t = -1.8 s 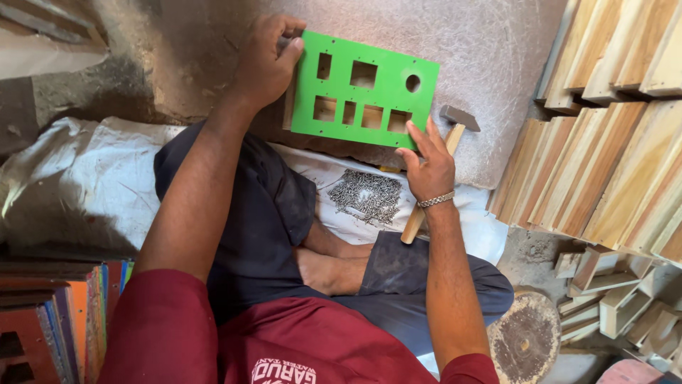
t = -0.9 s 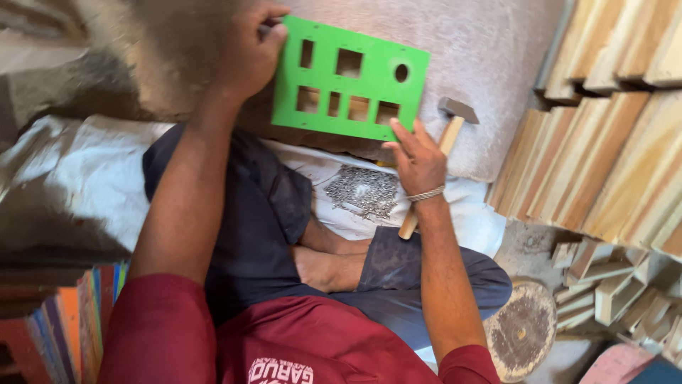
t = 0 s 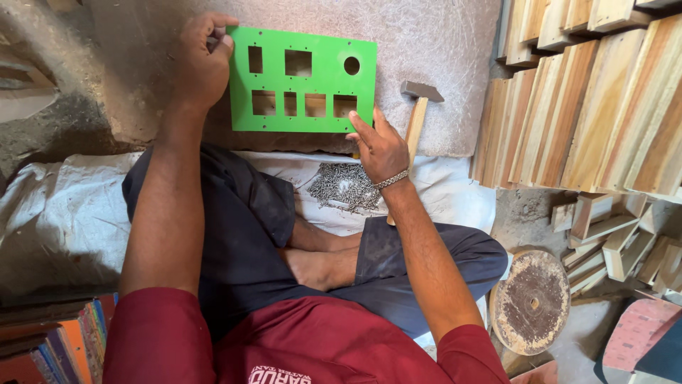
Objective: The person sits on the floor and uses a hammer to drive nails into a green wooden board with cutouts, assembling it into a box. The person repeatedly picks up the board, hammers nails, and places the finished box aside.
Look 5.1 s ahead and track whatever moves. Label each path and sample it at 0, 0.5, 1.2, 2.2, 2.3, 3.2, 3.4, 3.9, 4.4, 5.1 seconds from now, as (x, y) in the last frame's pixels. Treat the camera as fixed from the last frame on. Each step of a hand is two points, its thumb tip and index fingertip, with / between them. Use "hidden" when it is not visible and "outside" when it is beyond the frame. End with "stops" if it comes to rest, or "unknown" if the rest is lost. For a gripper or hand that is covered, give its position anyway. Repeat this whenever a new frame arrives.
hammer with wooden handle: (412, 135) (412, 135) (412, 135) (412, 135) (412, 135) (406, 147) (409, 145) (409, 148) (405, 134) (382, 101)
left hand: (228, 42)/(233, 25) (224, 39)/(227, 25) (222, 41)/(224, 21) (335, 206)/(334, 204) (339, 207)/(335, 205) (345, 49)/(348, 44) (339, 50)/(346, 45) (346, 56)/(352, 51) (345, 56)/(350, 46) (337, 56)/(324, 14)
right hand: (350, 138)/(351, 114) (344, 136)/(345, 113) (342, 136)/(345, 110) (389, 184)/(416, 164) (390, 183)/(416, 162) (390, 181)/(411, 162) (391, 181)/(413, 161) (397, 180)/(400, 160) (391, 182)/(415, 155) (378, 153)/(394, 121)

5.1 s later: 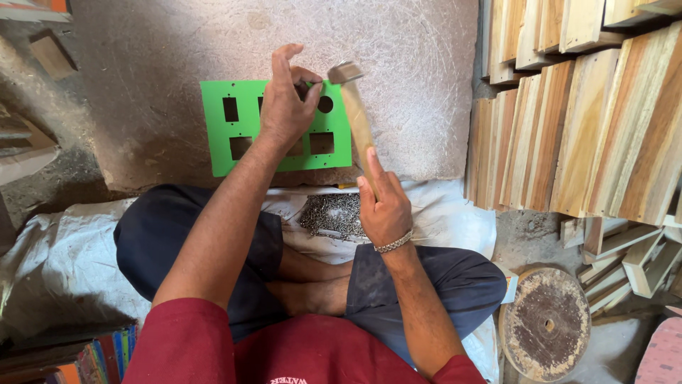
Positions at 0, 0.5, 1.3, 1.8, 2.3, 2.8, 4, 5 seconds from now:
hammer with wooden handle: (360, 128) (357, 130) (397, 106) (398, 163) (400, 179) (404, 180) (407, 176) (323, 164)
left hand: (318, 85)/(299, 48) (318, 85)/(296, 43) (302, 77)/(292, 50) (304, 86)/(295, 54) (345, 229)/(353, 220) (352, 219)/(353, 215) (221, 83)/(223, 77) (236, 81)/(234, 78)
right hand: (362, 179)/(374, 147) (362, 183)/(371, 149) (376, 167)/(396, 142) (383, 206)/(410, 177) (395, 201)/(409, 179) (395, 205)/(412, 182) (397, 202)/(413, 179) (326, 222)/(339, 188)

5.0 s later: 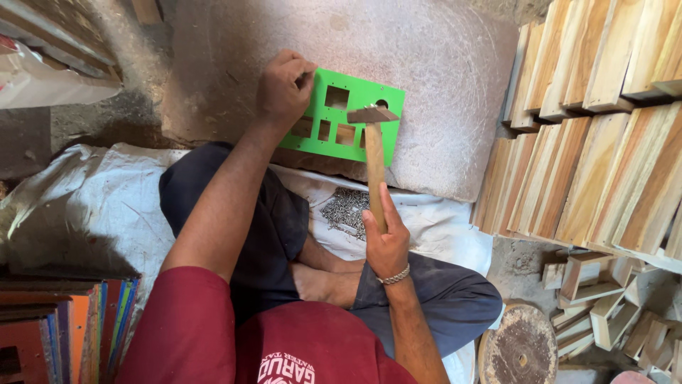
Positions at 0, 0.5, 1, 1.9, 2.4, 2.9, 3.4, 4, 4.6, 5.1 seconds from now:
wooden box with green cutout panel: (336, 114) (336, 114) (336, 114) (336, 114) (336, 114) (336, 114) (332, 128) (343, 121) (371, 131) (389, 164)
hammer with wooden handle: (375, 162) (341, 113) (343, 104) (327, 108) (330, 104) (343, 113) (356, 223) (415, 210) (375, 226) (468, 233)
left hand: (313, 73)/(313, 70) (304, 71)/(283, 29) (306, 72)/(280, 30) (288, 74)/(279, 42) (288, 71)/(280, 42) (288, 68)/(281, 40) (313, 94)/(303, 88) (286, 104)/(265, 73) (349, 110)/(348, 63) (393, 173)/(396, 135)
right hand: (367, 214)/(385, 186) (344, 167)/(353, 133) (345, 160)/(352, 125) (337, 154)/(343, 133) (334, 162)/(340, 126) (341, 170)/(351, 136) (344, 266)/(362, 234) (392, 235)/(419, 211) (361, 248)/(381, 221) (429, 285)/(467, 272)

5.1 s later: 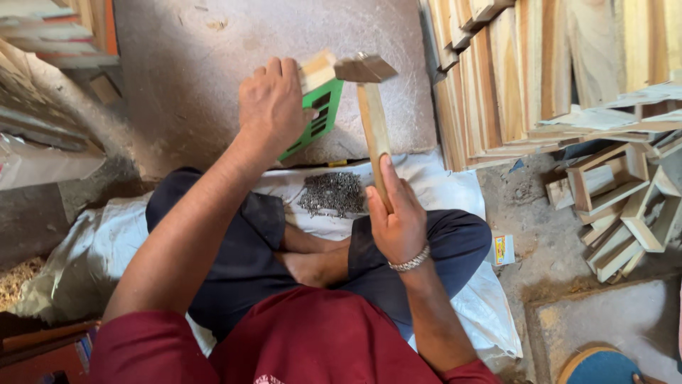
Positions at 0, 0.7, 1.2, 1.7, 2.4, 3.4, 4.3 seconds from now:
wooden box with green cutout panel: (307, 109) (309, 108) (249, 98) (262, 143) stops
hammer with wooden handle: (375, 128) (375, 115) (362, 150) (333, 189) (335, 191) (364, 188) (366, 186)
left hand: (313, 114)/(290, 77) (312, 115)/(290, 77) (249, 85)/(222, 61) (309, 227)/(305, 202) (299, 241)/(294, 233) (310, 195)/(309, 189) (297, 100)/(300, 94)
right hand: (371, 193)/(387, 162) (373, 186)/(387, 149) (355, 200)/(372, 173) (324, 220)/(334, 193) (326, 220)/(337, 196) (354, 210)/(371, 189) (360, 208)/(370, 188)

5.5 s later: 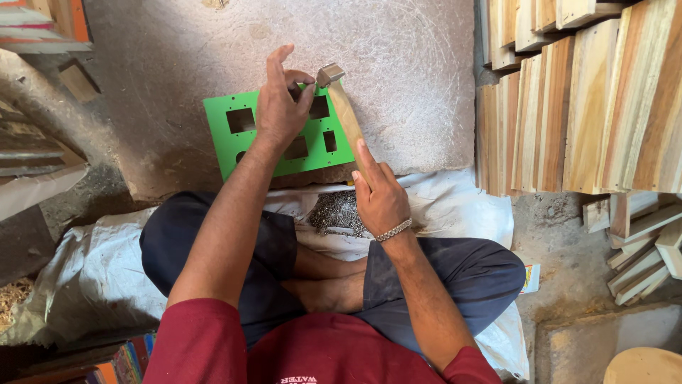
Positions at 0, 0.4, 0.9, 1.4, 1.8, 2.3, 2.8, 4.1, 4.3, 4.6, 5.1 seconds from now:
hammer with wooden handle: (348, 125) (346, 123) (542, 66) (369, 92) (372, 146) (363, 197) (366, 188) (366, 191) stops
left hand: (311, 88)/(288, 48) (311, 90)/(284, 46) (296, 88)/(285, 48) (291, 85)/(281, 53) (291, 85)/(279, 58) (326, 219)/(332, 214) (320, 231)/(316, 229) (307, 222)/(306, 217) (307, 224)/(309, 216) (305, 221)/(309, 213) (300, 216)/(300, 209)
right hand: (355, 175)/(362, 137) (355, 177)/(362, 140) (426, 175)/(429, 173) (359, 164)/(375, 138) (362, 198)/(381, 169) (356, 222)/(367, 194) (356, 217)/(368, 187) (355, 224)/(366, 190) stops

